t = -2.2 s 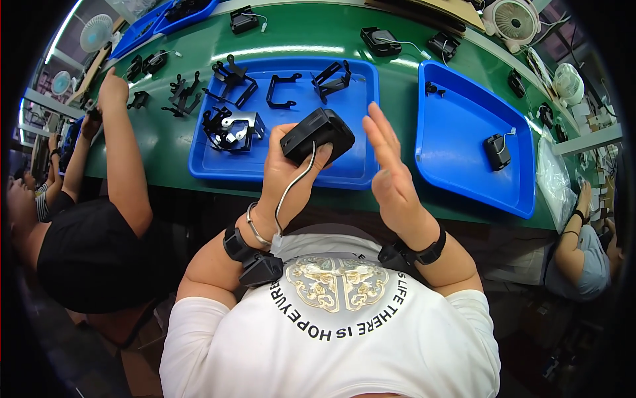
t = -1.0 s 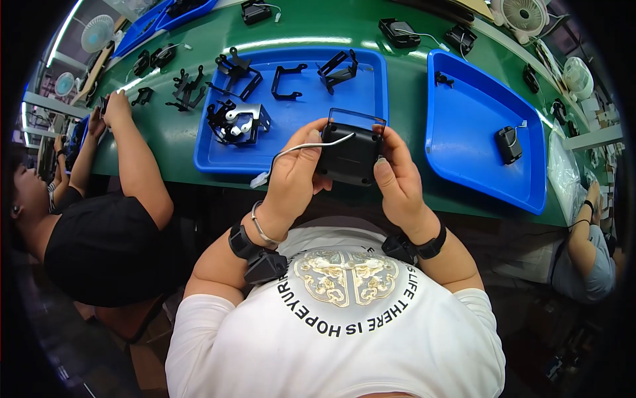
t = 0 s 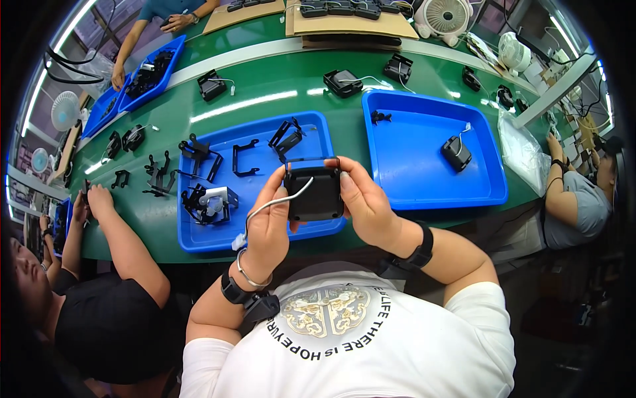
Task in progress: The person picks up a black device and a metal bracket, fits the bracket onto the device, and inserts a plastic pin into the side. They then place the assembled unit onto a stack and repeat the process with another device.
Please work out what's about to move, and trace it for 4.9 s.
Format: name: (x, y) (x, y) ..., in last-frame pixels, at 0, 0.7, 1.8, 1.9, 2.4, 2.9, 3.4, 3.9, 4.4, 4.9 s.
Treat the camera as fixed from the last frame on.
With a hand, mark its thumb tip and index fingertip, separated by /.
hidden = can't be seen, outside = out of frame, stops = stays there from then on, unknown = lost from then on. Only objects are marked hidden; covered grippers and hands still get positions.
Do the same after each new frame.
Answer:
black device with bracket and white cable: (314, 192) (266, 155) (306, 81) (304, 80) (309, 78) (320, 79) stops
black device with white cable: hidden (363, 15) (363, 15) (363, 15) (363, 15) (363, 15) (364, 7) (308, 69) (273, 244) (264, 262)
left hand: (280, 191)/(290, 168) (245, 168)/(258, 148) (284, 230)/(290, 216) (283, 232)/(289, 217) (281, 231)/(287, 217) (273, 242)/(277, 225) (270, 240)/(274, 222) (298, 225)/(294, 187) (270, 243)/(276, 216) (259, 262)/(265, 242)
right hand: (343, 176)/(327, 161) (303, 139)/(289, 131) (320, 63)/(319, 72) (321, 65)/(320, 73) (318, 68)/(320, 78) (364, 13)/(380, 11) (356, 14)/(379, 10) (325, 87)/(324, 42) (291, 233)/(264, 203) (292, 128)/(282, 128)

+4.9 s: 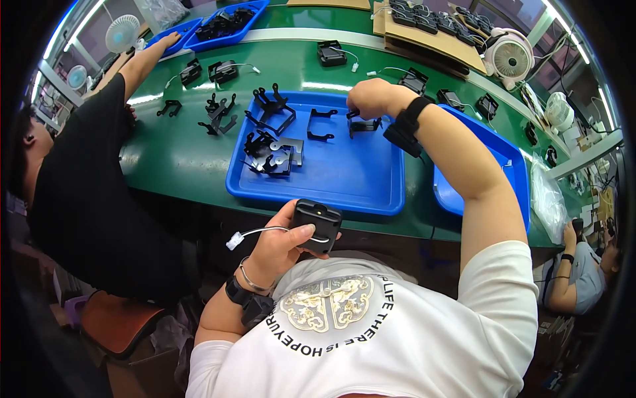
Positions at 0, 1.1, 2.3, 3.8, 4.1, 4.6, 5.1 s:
black device with white cable: (316, 226) (316, 232) (268, 205) (304, 233) (307, 231) (314, 209) (347, 219)
black U-shaped metal bracket: (364, 122) (367, 136) (367, 136) (348, 109) (349, 105) (392, 195) (384, 242)
left hand: (311, 224)/(320, 207) (305, 236)/(315, 206) (257, 204)/(290, 184) (285, 229)/(307, 208) (284, 226)/(311, 205) (304, 203)/(315, 184) (342, 213)/(346, 197)
right hand: (368, 113)/(358, 110) (369, 243)/(368, 234) (373, 264)/(373, 262) (350, 131)/(362, 128) (344, 120)/(354, 118) (409, 220)/(407, 201) (386, 216)/(382, 219)

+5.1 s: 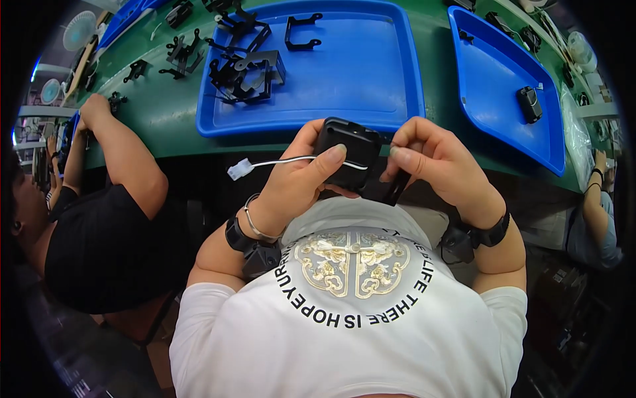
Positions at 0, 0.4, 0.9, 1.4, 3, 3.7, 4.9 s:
black device with white cable: (347, 154) (362, 162) (348, 125) (336, 94) (370, 143) stops
black U-shaped metal bracket: (394, 182) (398, 180) (377, 146) (357, 132) (382, 184) stops
left hand: (340, 147)/(344, 126) (355, 145)/(359, 133) (360, 136)/(343, 99) (348, 101)/(313, 70) (385, 159)/(365, 108) (383, 168)/(364, 115) (384, 166)/(365, 113)
right hand: (396, 150)/(391, 152) (398, 145)/(399, 146) (389, 107)/(398, 112) (395, 79)/(408, 83) (410, 152)/(417, 128) (404, 152)/(416, 141) (405, 141)/(412, 152)

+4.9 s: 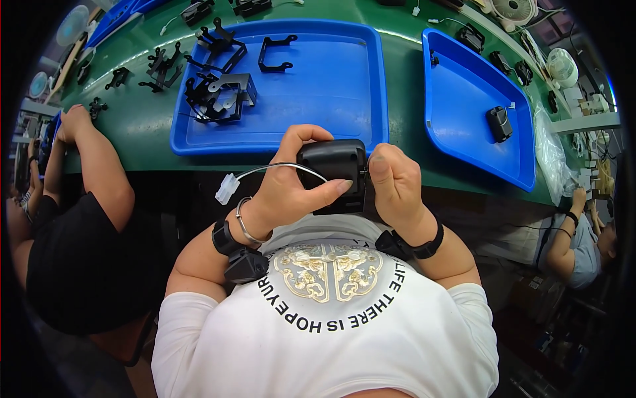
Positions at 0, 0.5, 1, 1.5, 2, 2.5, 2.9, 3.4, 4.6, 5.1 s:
black device with white cable: (331, 169) (325, 161) (320, 158) (319, 157) (310, 147) (300, 136) (290, 127) (291, 122) (287, 128) (302, 139)
black U-shaped metal bracket: (341, 205) (337, 198) (333, 196) (334, 193) (339, 171) (328, 168) (320, 157) (321, 153) (318, 158) (324, 174)
small black knob pin: (368, 169) (362, 161) (357, 156) (358, 156) (351, 141) (337, 132) (325, 119) (325, 115) (322, 120) (340, 135)
left hand: (344, 189)/(328, 138) (339, 177)/(319, 133) (337, 176)/(317, 132) (336, 178)/(315, 131) (329, 164)/(305, 120) (317, 153)/(290, 118) (309, 142)/(280, 109) (305, 138)/(276, 107) (311, 142)/(279, 110) (319, 151)/(288, 114)
right hand: (364, 166)/(373, 175) (369, 164)/(372, 158) (359, 165)/(365, 157) (366, 157)/(368, 152) (372, 190)/(349, 132) (358, 177)/(337, 132) (368, 156)/(344, 114) (365, 174)/(336, 118) (361, 167)/(340, 110) (372, 157)/(349, 114)

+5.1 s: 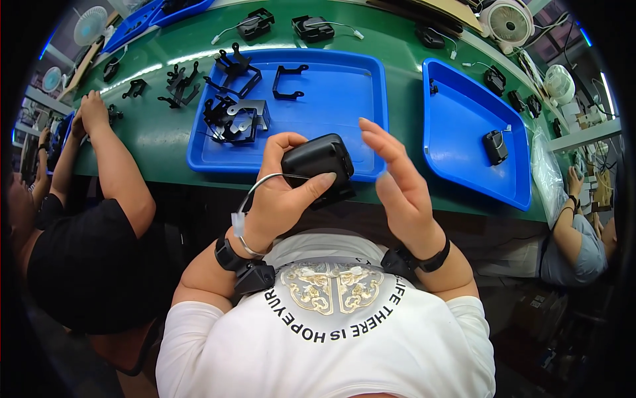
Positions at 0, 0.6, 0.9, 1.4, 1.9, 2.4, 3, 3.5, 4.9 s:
black device with white cable: (316, 164) (329, 179) (329, 174) (325, 164) (341, 198) (327, 246) (324, 224) (322, 205) (332, 191)
black U-shaped metal bracket: (334, 196) (341, 213) (342, 208) (328, 200) (356, 224) (351, 245) (334, 196) (327, 168) (333, 171)
small black knob pin: (349, 162) (363, 177) (360, 174) (348, 169) hidden hidden hidden hidden hidden
small black knob pin: hidden hidden hidden hidden hidden (434, 88) (451, 82) (393, 198) (369, 197)
left hand: (330, 176)/(304, 141) (341, 191)/(324, 154) (341, 194)/(321, 155) (334, 179)/(316, 142) (346, 224)/(347, 164) (335, 246)/(346, 203) (318, 208)/(337, 182) (309, 181)/(321, 159) (339, 200)/(323, 145)
right hand: (376, 183)/(358, 145) (361, 174)/(353, 149) (361, 178)/(355, 155) (360, 184)/(356, 152) (357, 186)/(351, 167) (441, 93)/(439, 84) (450, 85)/(448, 80) (398, 205)/(398, 182) (370, 193)/(369, 197)

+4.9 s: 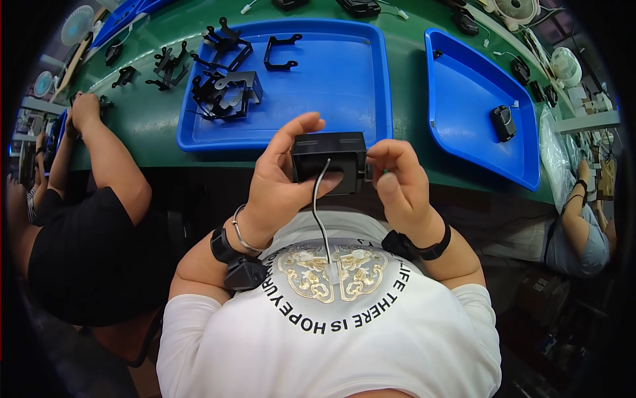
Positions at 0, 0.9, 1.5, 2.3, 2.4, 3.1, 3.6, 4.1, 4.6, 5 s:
black device with white cable: (328, 165) (326, 168) (330, 164) (305, 142) (307, 139) (302, 134) (306, 132) (303, 124) (306, 127) (329, 144)
black U-shaped metal bracket: (328, 143) (326, 155) (318, 168) (282, 149) (286, 144) (279, 138) (285, 137) (291, 119) (297, 119) (301, 135)
small black knob pin: (370, 172) (364, 174) (369, 162) (340, 133) (344, 132) (338, 124) (341, 122) (336, 113) (338, 114) hidden
left hand: (336, 176)/(316, 115) (332, 177)/(321, 138) (333, 183)/(322, 149) (322, 161)/(297, 134) (322, 156)/(297, 130) (310, 146)/(287, 126) (320, 144)/(297, 123) (321, 139)/(291, 114) (322, 142)/(292, 115) (339, 177)/(317, 128)
right hand: (371, 166)/(370, 172) (360, 170)/(365, 168) (378, 148)/(370, 154) (340, 229)/(338, 148) (340, 225)/(339, 144) (354, 197)/(344, 125) (339, 185)/(344, 111) (362, 186)/(346, 120) (365, 189)/(350, 132) (351, 162)/(346, 123)

